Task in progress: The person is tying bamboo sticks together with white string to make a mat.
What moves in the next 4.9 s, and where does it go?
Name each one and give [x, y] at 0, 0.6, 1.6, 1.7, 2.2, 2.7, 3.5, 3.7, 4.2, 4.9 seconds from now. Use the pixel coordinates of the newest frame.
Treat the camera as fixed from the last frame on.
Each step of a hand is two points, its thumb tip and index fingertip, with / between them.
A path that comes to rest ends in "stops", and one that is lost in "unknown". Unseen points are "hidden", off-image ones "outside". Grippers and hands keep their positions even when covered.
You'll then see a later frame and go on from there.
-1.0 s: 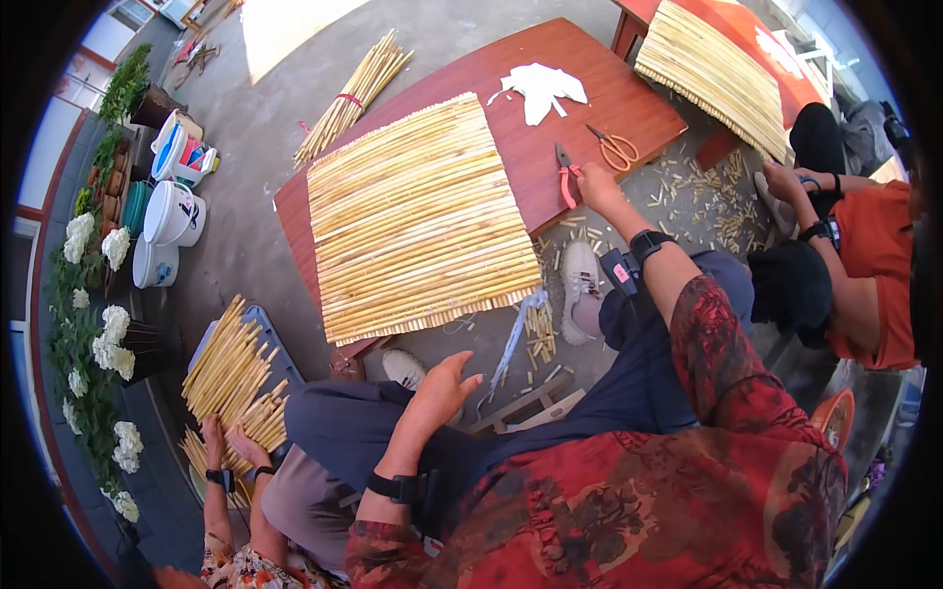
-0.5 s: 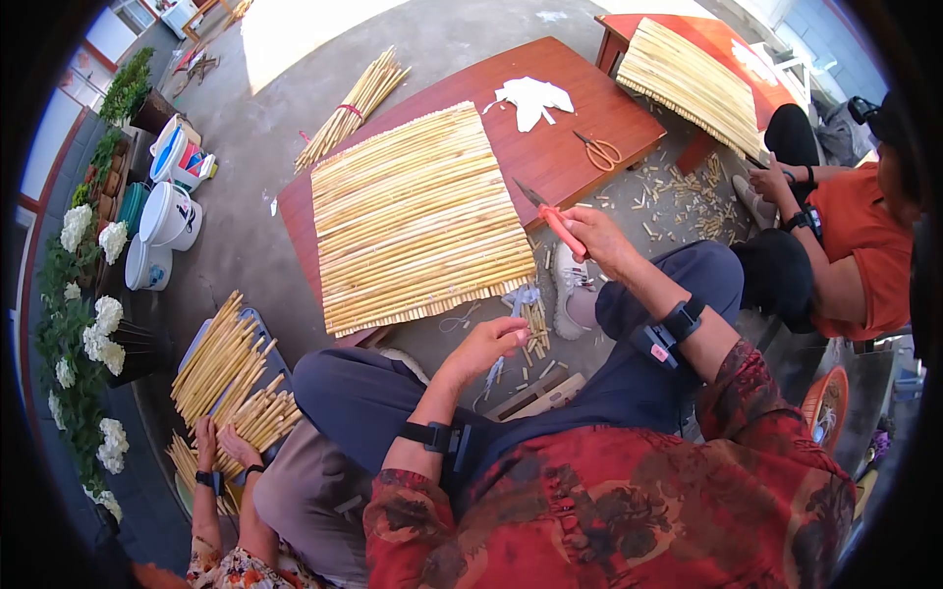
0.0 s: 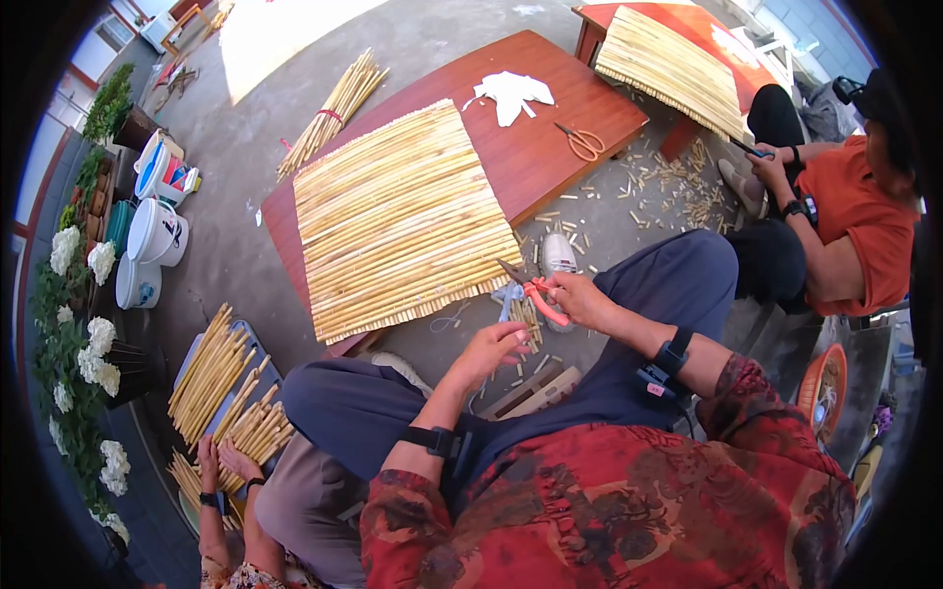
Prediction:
red-handled shears: [532, 289] [516, 311] [523, 298] [523, 296] [516, 303] [518, 305] [505, 288] [503, 287] [499, 289] [500, 299]
left hand: [523, 333]/[527, 327] [523, 321]/[531, 318] [489, 305]/[487, 297] [472, 300]/[472, 289] [490, 314]/[495, 309] [519, 311]/[524, 309] [509, 299]/[516, 298] [477, 301]/[489, 304] [449, 287]/[457, 289] [447, 283]/[451, 287]
right hand: [551, 292]/[546, 294] [537, 311]/[536, 308] [536, 300]/[540, 299] [537, 299]/[540, 298] [528, 309]/[534, 300] [525, 307]/[535, 300] [521, 295]/[522, 283] [521, 288]/[520, 276] [515, 298]/[518, 283] [515, 308]/[516, 292]

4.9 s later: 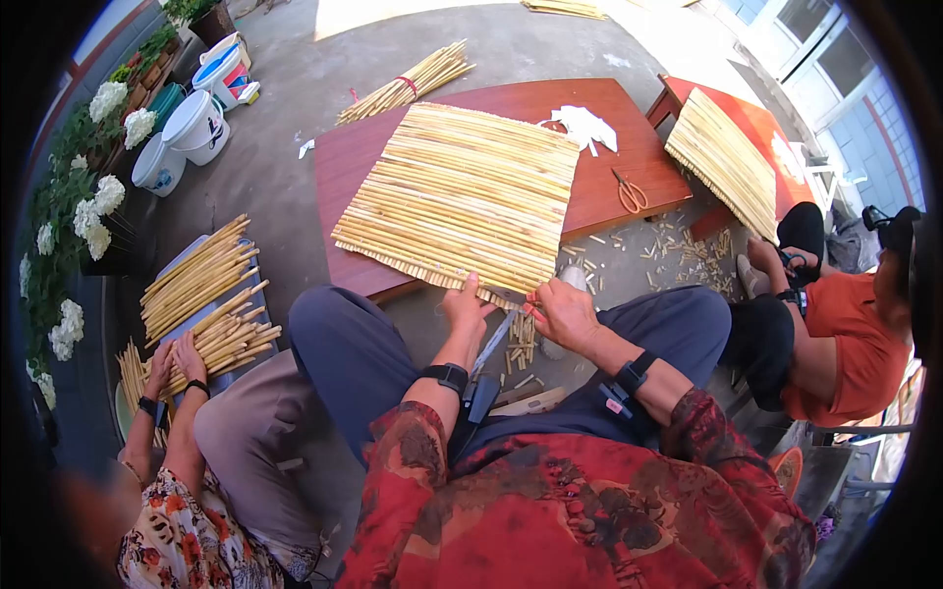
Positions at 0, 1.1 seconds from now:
red-handled shears: [523, 300] [593, 196]
bamboo stick mat: [464, 199] [443, 194]
left hand: [475, 272]/[475, 278] [412, 276]/[417, 273]
right hand: [534, 313]/[540, 299] [591, 212]/[600, 212]

